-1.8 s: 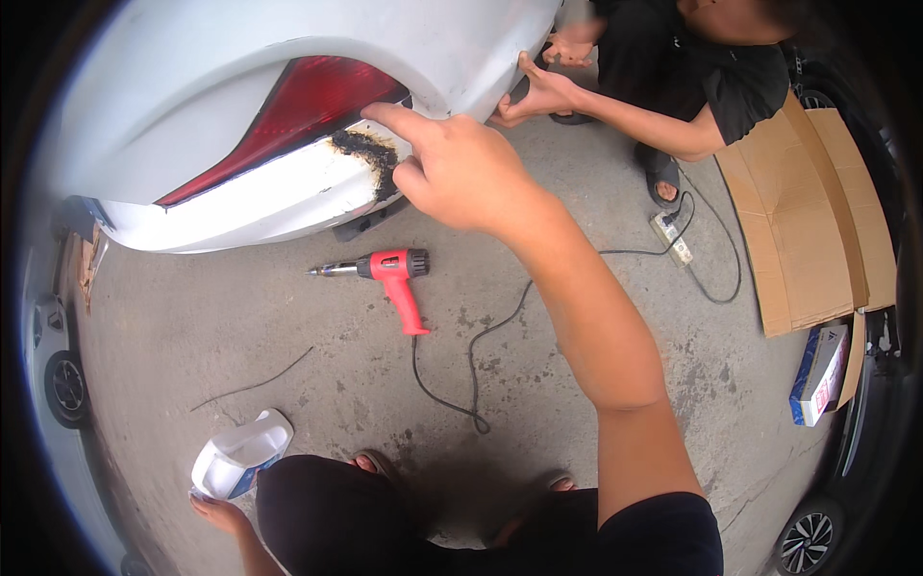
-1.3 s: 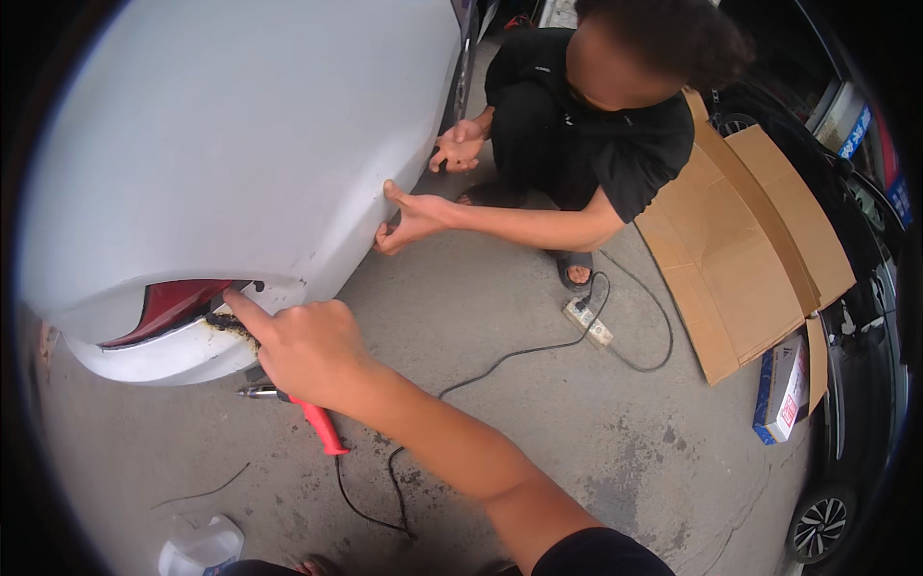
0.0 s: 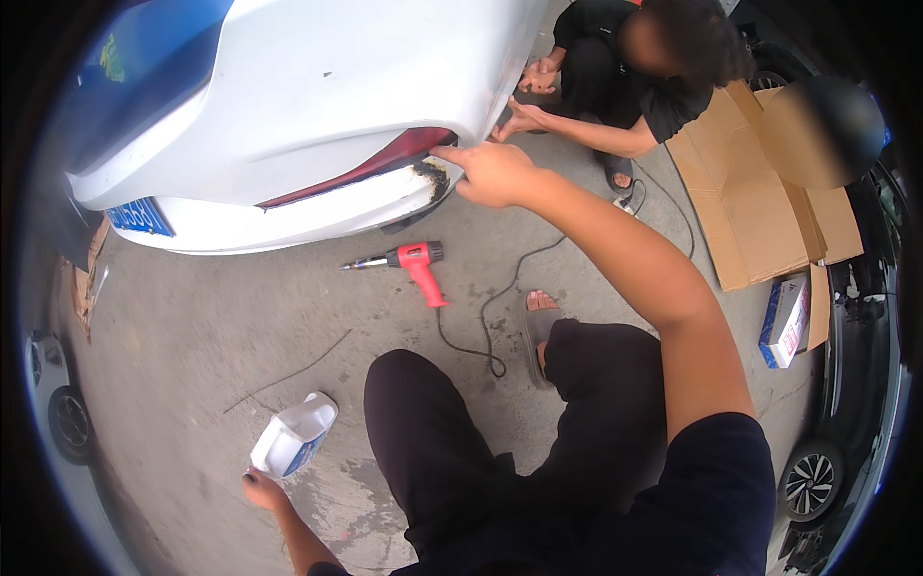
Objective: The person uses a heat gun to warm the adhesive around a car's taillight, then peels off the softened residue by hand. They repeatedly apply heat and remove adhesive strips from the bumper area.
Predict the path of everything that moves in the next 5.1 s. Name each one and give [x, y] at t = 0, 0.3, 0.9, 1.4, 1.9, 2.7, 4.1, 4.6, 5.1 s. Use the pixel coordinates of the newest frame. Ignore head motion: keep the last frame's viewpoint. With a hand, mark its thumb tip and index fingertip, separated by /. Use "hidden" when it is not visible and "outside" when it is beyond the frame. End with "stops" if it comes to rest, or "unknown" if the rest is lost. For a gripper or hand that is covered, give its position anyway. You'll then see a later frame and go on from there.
white plastic jug with blue label: [293, 436] [267, 437] [213, 456] [233, 448] [286, 457] [425, 282] stops
left hand: [248, 465]/[251, 473] [219, 475]/[218, 479] [245, 496]/[244, 485] [232, 508]/[234, 504] [252, 497]/[250, 506] [406, 232]/[426, 179] [429, 268]/[464, 239] [409, 243]/[434, 195] [416, 238]/[434, 188]

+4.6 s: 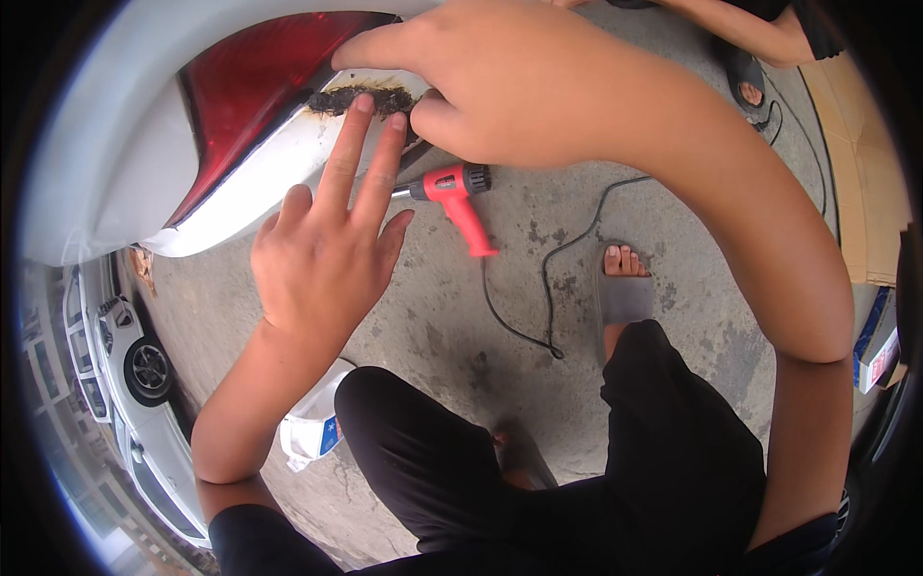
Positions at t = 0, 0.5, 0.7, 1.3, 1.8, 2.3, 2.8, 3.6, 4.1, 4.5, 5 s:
left hand: [380, 220]/[399, 134] [390, 210]/[394, 123] [378, 198]/[380, 110] [379, 163]/[285, 129] [422, 176]/[404, 119] [439, 261]/[465, 219] [413, 214]/[434, 145] [392, 181]/[330, 103] [364, 151]/[310, 99] [304, 156]/[300, 92] [293, 158]/[304, 96]
right hand: [438, 108]/[389, 77] [437, 99]/[372, 76] [448, 97]/[387, 82] [443, 88]/[373, 72] [445, 91]/[366, 72] [449, 88]/[361, 65] [448, 86]/[364, 75] [462, 78]/[364, 52] [446, 77]/[354, 55] [437, 80]/[369, 39] [460, 64]/[374, 26]

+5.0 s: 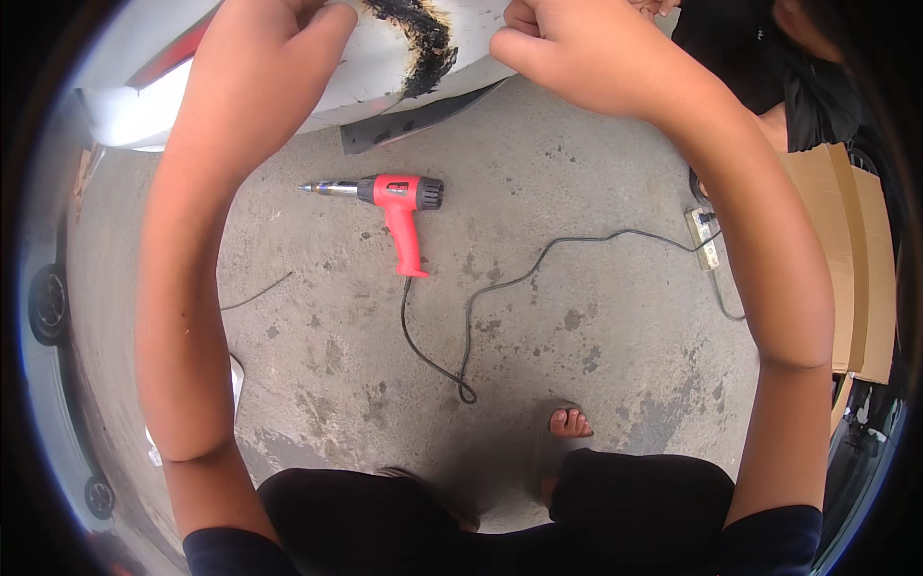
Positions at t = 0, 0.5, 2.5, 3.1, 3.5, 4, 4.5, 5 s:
white plastic jug with blue label: [235, 389] [235, 389] [223, 452] [224, 453] [247, 484] [270, 543] [243, 549] [261, 532]
red corded heat gun: [397, 193] [397, 193] [401, 190] [524, 144] stops
left hand: [336, 13]/outside [321, 26]/outside [206, 469]/[207, 472] [238, 458]/[230, 480] [263, 518]/[233, 521] [268, 569]/[234, 552] outside/[212, 552] [263, 559]/[235, 552]
right hand: [519, 26]/outside [503, 21]/outside [404, 227]/[431, 209] [512, 182]/[530, 174] [212, 403]/[209, 377] [252, 477]/[249, 469] [258, 501]/[248, 494] [234, 490]/[225, 488]

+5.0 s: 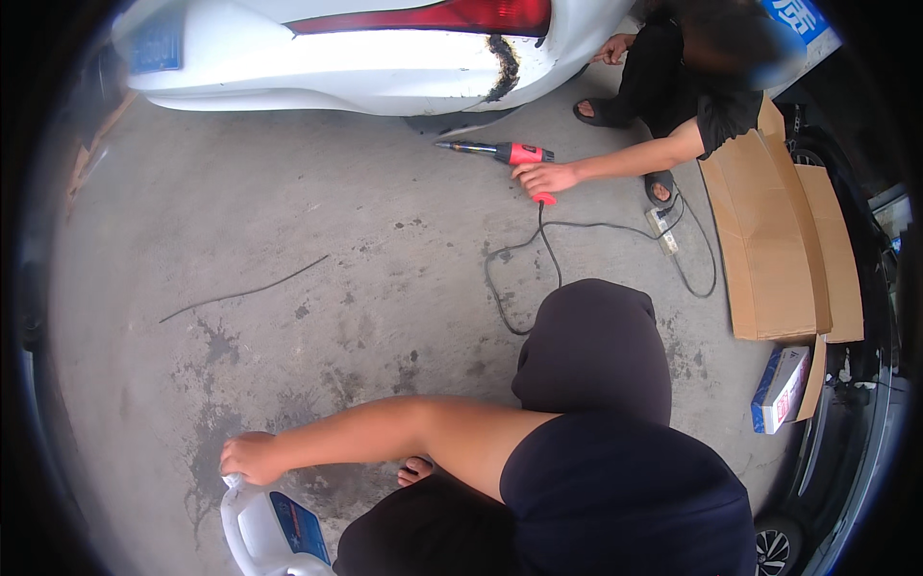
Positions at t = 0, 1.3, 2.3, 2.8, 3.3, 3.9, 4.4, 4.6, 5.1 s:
white plastic jug with blue label: [274, 533] [315, 498] stops
left hand: [277, 562]/[242, 557] [232, 409]/[187, 385] [530, 421]/[499, 387] [531, 421]/[502, 385] [530, 432]/[500, 394] [532, 440]/[502, 403] [535, 438]/[506, 400] [537, 439]/[512, 396] [533, 441]/[504, 404]
right hand: [246, 480]/[235, 478] [534, 129]/[513, 99] [513, 120]/[494, 91] [514, 132]/[497, 98] [515, 142]/[501, 102] [510, 163]/[495, 117] [500, 164]/[489, 112] [500, 228]/[470, 181] [497, 190]/[478, 138]

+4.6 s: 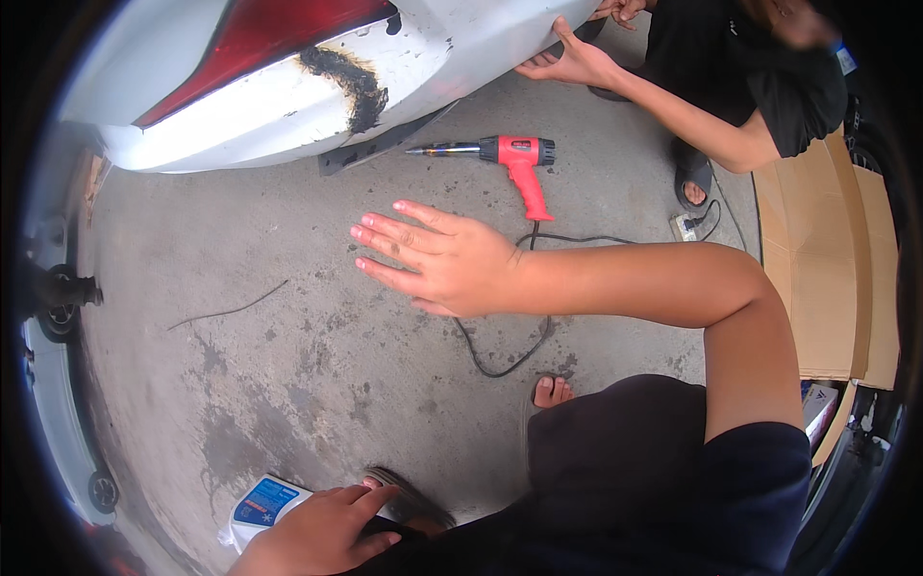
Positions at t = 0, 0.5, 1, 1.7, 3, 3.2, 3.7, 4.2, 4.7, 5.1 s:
right hand: [416, 289]/[356, 245] [409, 240]/[352, 190] [393, 220]/[337, 155] [418, 224]/[367, 175] [435, 195]/[404, 172] [389, 177]/[381, 153] [386, 135]/[375, 130] [366, 128]/[360, 132] [344, 155]/[342, 161] [355, 390]/[326, 375]

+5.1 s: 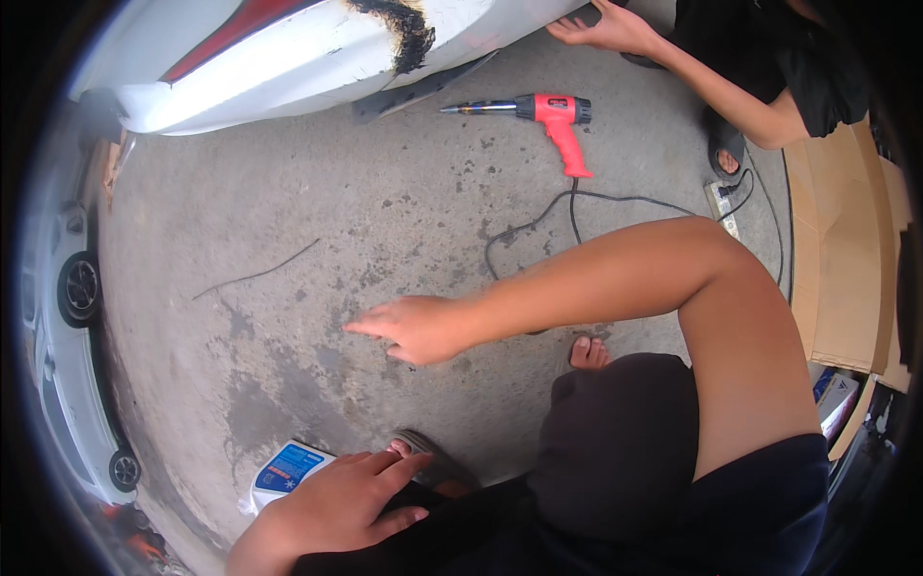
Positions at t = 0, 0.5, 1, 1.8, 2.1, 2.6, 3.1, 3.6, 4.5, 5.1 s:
white plastic jug with blue label: [287, 477] [287, 477] [287, 477] [287, 477] [287, 477] [287, 477] hidden hidden hidden [613, 523]
left hand: [424, 515]/[425, 457] [413, 524]/[419, 462] [405, 436]/[406, 394] [468, 240]/[473, 207] [337, 69]/outside [325, 50]/[344, 7] [346, 61]/[363, 2] [336, 59]/outside [497, 518]/[521, 514] [505, 430]/[530, 412]
right hand: [391, 343]/[360, 328] [413, 97]/[465, 112] [436, 147]/[459, 141] [597, 198]/[592, 186] [552, 187]/[545, 179] [473, 156]/[467, 154] [603, 236]/[611, 223] outside [289, 517]/[295, 527] [614, 554]/[627, 538]

